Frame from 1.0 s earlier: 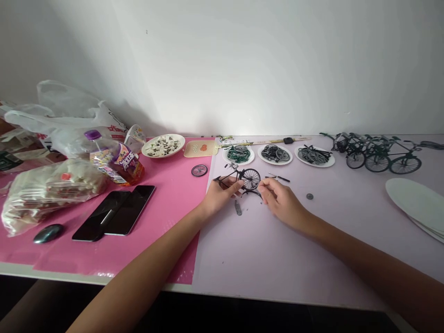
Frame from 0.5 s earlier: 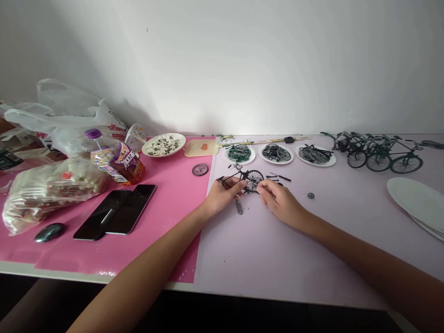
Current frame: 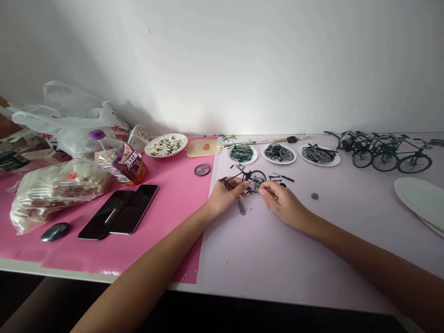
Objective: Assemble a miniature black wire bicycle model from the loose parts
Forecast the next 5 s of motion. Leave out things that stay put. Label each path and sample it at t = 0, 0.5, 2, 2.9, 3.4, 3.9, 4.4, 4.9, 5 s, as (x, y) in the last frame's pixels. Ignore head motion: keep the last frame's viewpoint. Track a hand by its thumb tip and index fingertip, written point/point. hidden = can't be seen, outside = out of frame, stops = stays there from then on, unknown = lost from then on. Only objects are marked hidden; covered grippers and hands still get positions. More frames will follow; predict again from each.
right hand: (260, 190)/(261, 196) (261, 188)/(263, 193) (264, 183)/(266, 191) (269, 188)/(276, 192) (276, 211)/(279, 212) (273, 203)/(274, 207) (268, 192)/(262, 197) (270, 184)/(268, 186) (268, 186)/(267, 187)

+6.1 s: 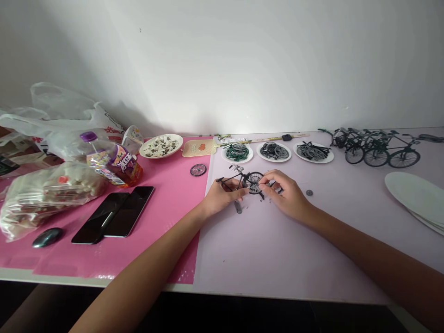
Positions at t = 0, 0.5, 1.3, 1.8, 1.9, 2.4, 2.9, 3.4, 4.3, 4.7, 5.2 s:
right hand: (261, 185)/(262, 186) (265, 181)/(264, 182) (260, 188)/(258, 189) (261, 187)/(259, 188) (260, 187)/(259, 189) (259, 186)/(265, 193) (259, 187)/(263, 195) (259, 189)/(263, 193) (259, 189)/(270, 200) (259, 190)/(265, 195) (258, 191)/(264, 194)

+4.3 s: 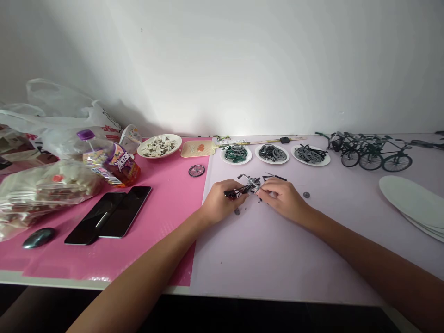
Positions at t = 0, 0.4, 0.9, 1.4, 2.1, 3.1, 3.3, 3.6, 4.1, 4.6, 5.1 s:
partly assembled miniature black bicycle: (247, 187) (247, 187) (247, 187) (247, 187) (246, 185) (246, 184) (244, 184) (242, 182) (243, 184) (243, 183) (240, 181)
right hand: (257, 190)/(268, 202) (258, 192)/(263, 197) (257, 192)/(262, 196) (257, 193)/(263, 197) (254, 190)/(262, 196) (261, 181)/(262, 176) (261, 181)/(260, 180) (262, 181)/(264, 182) (257, 190)/(263, 198) (256, 190)/(260, 196) (254, 190)/(255, 193)

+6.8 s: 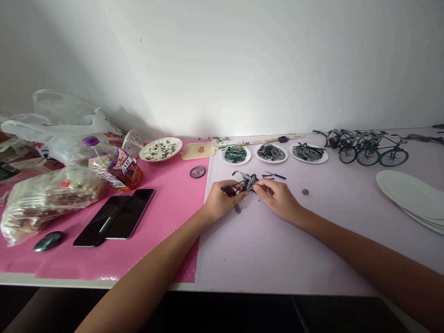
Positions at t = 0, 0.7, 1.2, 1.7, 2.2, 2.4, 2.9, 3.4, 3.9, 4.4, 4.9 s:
partly assembled miniature black bicycle: (243, 183) (243, 184) (243, 186) (247, 188) (247, 189) (247, 188) (248, 189) (251, 190) (251, 189) stops
left hand: (250, 192)/(241, 195) (252, 192)/(243, 194) (252, 192)/(245, 193) (247, 193)/(249, 192) (244, 193)/(250, 189) (244, 193)/(253, 183) (245, 194)/(255, 185) (239, 199)/(255, 184) (240, 197)/(255, 183) stops

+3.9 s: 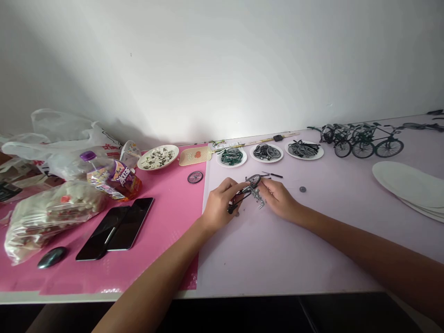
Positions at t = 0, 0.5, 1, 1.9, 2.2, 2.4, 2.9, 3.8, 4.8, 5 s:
partly assembled miniature black bicycle: (248, 191) (246, 190) (245, 190) (242, 189) (243, 188) (243, 188) (244, 189) (246, 189) (255, 193) (256, 195)
left hand: (238, 199)/(251, 185) (239, 197)/(250, 184) (239, 197)/(248, 185) (240, 195)/(246, 188) (241, 195)/(247, 189) (241, 195)/(247, 189) (243, 195)/(247, 189) (245, 195)/(248, 187) (247, 201)/(257, 188) (248, 201)/(258, 189)

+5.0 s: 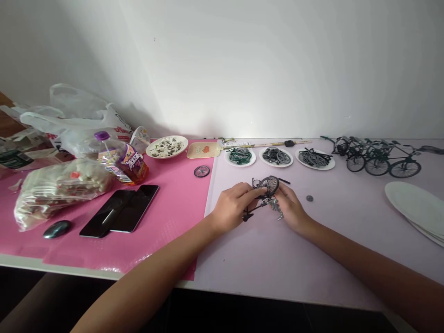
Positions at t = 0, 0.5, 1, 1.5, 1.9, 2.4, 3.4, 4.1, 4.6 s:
partly assembled miniature black bicycle: (263, 197) (262, 197) (252, 191) (253, 190) (248, 191) (236, 183) (234, 183) (236, 183) (243, 185)
left hand: (254, 201)/(266, 191) (251, 197)/(267, 192) (244, 183)/(231, 160) (255, 189)/(255, 189) (258, 193)/(253, 194) (245, 179)/(241, 176) (242, 177)/(238, 176) (245, 179)/(241, 179) (253, 182)/(246, 185)
right hand: (268, 182)/(267, 194) (275, 178)/(269, 193) (263, 184)/(262, 186) (264, 186)/(264, 188) (260, 193)/(258, 180) (264, 191)/(259, 193) (261, 194)/(258, 196) (269, 182)/(267, 185) (269, 191)/(264, 189)

